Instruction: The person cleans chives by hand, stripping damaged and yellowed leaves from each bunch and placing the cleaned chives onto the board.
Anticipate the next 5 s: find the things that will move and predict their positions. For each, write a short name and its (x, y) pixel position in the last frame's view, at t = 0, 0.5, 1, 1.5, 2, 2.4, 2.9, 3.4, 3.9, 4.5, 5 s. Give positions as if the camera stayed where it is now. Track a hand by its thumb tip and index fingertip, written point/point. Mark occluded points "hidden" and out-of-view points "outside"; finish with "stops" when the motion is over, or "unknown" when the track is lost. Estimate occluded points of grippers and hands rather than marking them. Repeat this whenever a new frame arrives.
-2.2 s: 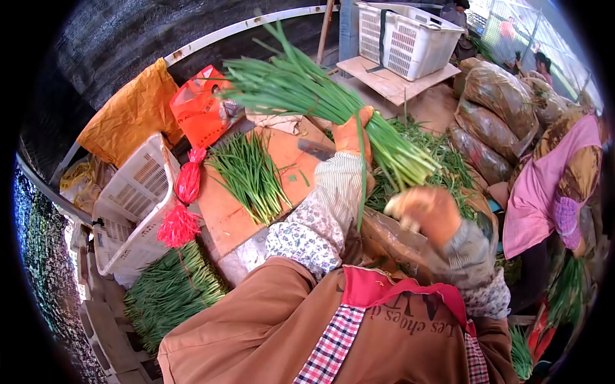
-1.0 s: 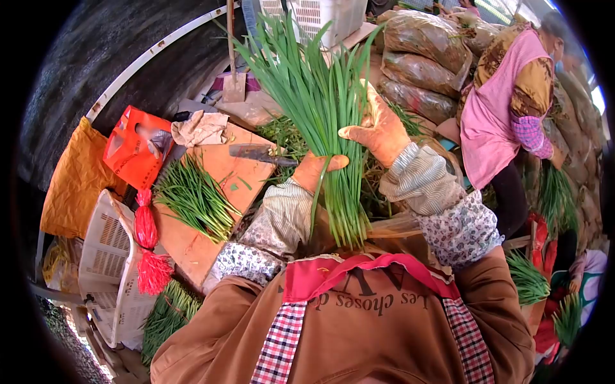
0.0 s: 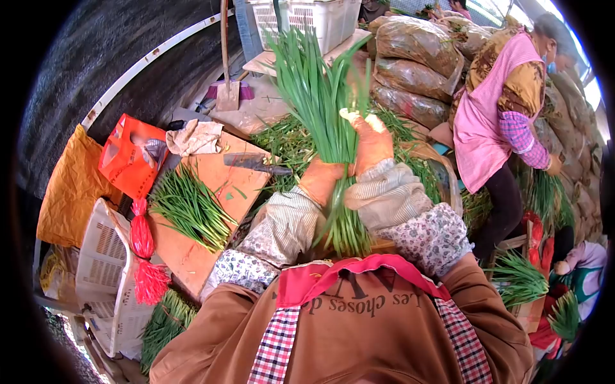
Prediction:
bunch of long green chives: (332, 139) (353, 71) (287, 87) (301, 156) (265, 81) (281, 105) (277, 118) (272, 128) (244, 66) (274, 121) (312, 113)
left hand: (352, 165)/(352, 153) (369, 117)/(366, 98) (265, 125)/(258, 110) (266, 177)/(262, 163) (239, 109)/(228, 87) (224, 115)/(224, 91) (223, 122)/(224, 101) (217, 132)/(225, 108) (219, 104)/(211, 90) (295, 120)/(298, 117) (314, 107)/(326, 107)
right hand: (352, 114)/(348, 112) (397, 61)/(386, 58) (385, 94)/(392, 81) (342, 183)/(340, 189) (413, 115)/(410, 114) (443, 58)/(437, 49) (407, 74)/(396, 76) (385, 91)/(392, 78) (438, 69)/(442, 62) (326, 208)/(353, 145) (345, 203)/(346, 175)

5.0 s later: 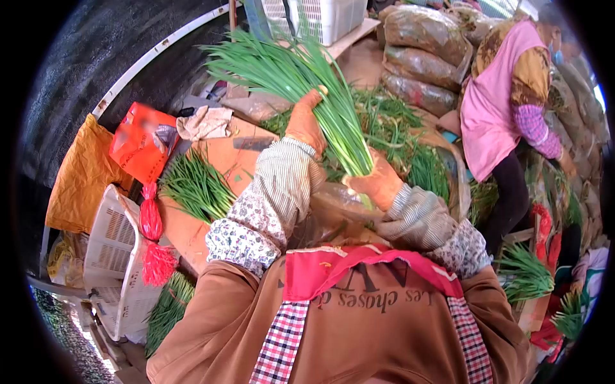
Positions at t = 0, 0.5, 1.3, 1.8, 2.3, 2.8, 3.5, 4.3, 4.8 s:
bunch of long green chives: (315, 91) (398, 85) (312, 148) (310, 148) (276, 152) (285, 149) (263, 128) (278, 156) (282, 163)
left hand: (318, 85)/(329, 86) (350, 149)/(355, 157) (322, 173)/(339, 143) (321, 174)/(333, 153) (286, 177)/(306, 153) (290, 171)/(310, 151) (284, 159)/(301, 146) (297, 179)/(332, 164) (295, 185)/(313, 164)
right hand: (348, 178)/(350, 153) (406, 141)/(396, 129) (372, 203)/(348, 217) (325, 185)/(336, 171) (340, 155)/(341, 160) (337, 220)/(342, 229) (339, 210)/(343, 207) (338, 213)/(326, 204) (390, 177)/(374, 171)

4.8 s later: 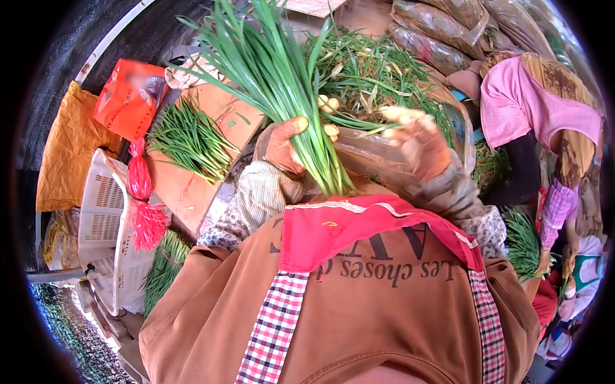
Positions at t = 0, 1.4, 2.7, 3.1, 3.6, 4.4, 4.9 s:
bunch of long green chives: (286, 96) (276, 109) (313, 69) (313, 81) (230, 76) (172, 140) (190, 142)
left hand: (302, 120)/(322, 98) (294, 118)/(306, 102) (333, 115)/(349, 112) (335, 116)/(345, 107) (240, 91)/(252, 86) (190, 141)/(177, 150) (204, 143)/(170, 155)
right hand: (414, 119)/(393, 112) (364, 153)/(359, 161) outside outside outside (351, 81)/(347, 90) (345, 86)/(342, 93)

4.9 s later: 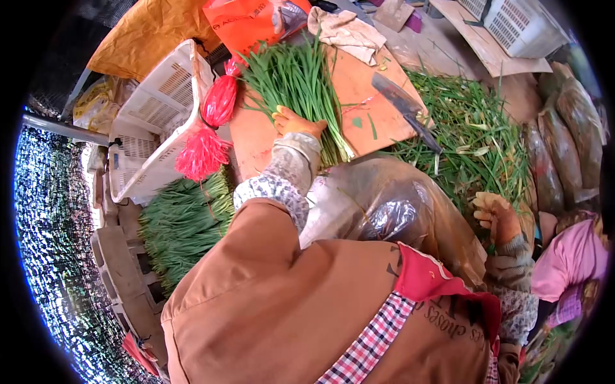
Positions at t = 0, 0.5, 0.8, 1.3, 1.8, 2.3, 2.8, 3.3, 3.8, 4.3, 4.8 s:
bunch of chives with yellowed leaves: hidden hidden hidden (506, 264) (506, 264) (506, 264) (506, 264) (486, 272) (511, 286) (535, 272) (522, 123)
left hand: (323, 122)/(278, 108) (300, 114)/(273, 117) (319, 106)/(289, 92) (512, 271)/(525, 262) (507, 261)/(515, 249) (502, 258)/(508, 247) (499, 263)/(503, 251) (498, 269)/(501, 258) (503, 269)/(506, 257) (547, 277)/(534, 272) (555, 175)/(556, 172)
right hand: (493, 197)/(483, 195) (542, 253)/(531, 244) (489, 323)/(489, 322) (464, 309)/(465, 307) (484, 260)/(503, 265) (481, 276)/(496, 274) (449, 304)/(452, 309) (435, 294)/(439, 292) (489, 312)/(486, 303) (517, 318)/(521, 296) (511, 233)/(537, 206)

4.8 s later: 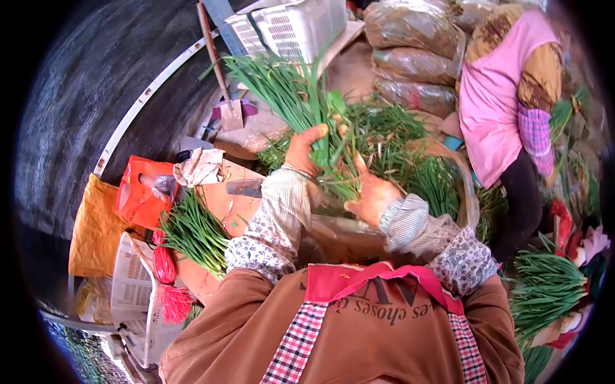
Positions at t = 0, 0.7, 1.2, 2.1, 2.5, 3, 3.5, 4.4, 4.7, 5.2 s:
bunch of chives with yellowed leaves: (309, 115) (348, 107) (346, 117) (280, 73) (258, 69) (248, 114) (197, 76) (266, 266) (263, 267) (241, 265)
left hand: (322, 129)/(333, 120) (357, 138)/(349, 103) (343, 138)/(345, 103) outside outside outside unknown
right hand: (351, 206)/(361, 157) (316, 130)/(350, 66) (330, 130)/(355, 81) (353, 173)/(355, 159) (367, 176)/(378, 156) (295, 184)/(282, 161) (357, 182)/(357, 182) (338, 215)/(317, 215) (364, 195)/(371, 190) (373, 166)/(374, 162)

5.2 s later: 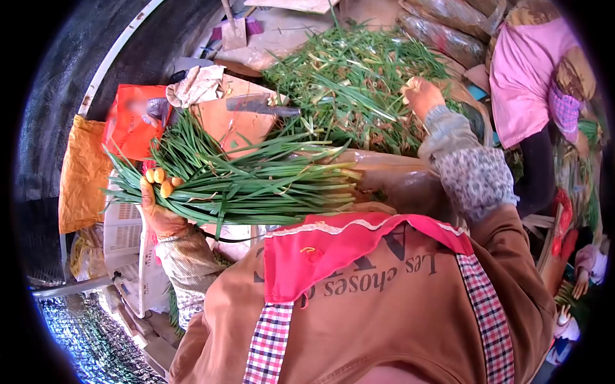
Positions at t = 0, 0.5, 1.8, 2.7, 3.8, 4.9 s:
bunch of chives with yellowed leaves: (245, 190) (244, 192) (245, 189) (234, 148) (242, 159) (213, 244)
thin chive stalk with pale base: hidden hidden (383, 51) (275, 54) (257, 108) (173, 138)
left hand: (143, 181)/(151, 177) (142, 197)/(150, 186) (148, 184)/(157, 168) (197, 90)/(225, 75) (193, 84)/(209, 77) (190, 243)/(192, 233)
right hand: (407, 91)/(407, 87) (382, 118)/(384, 115) (414, 66)/(405, 67) (343, 90)/(341, 83) (394, 75)/(403, 36) (192, 152)/(200, 157)

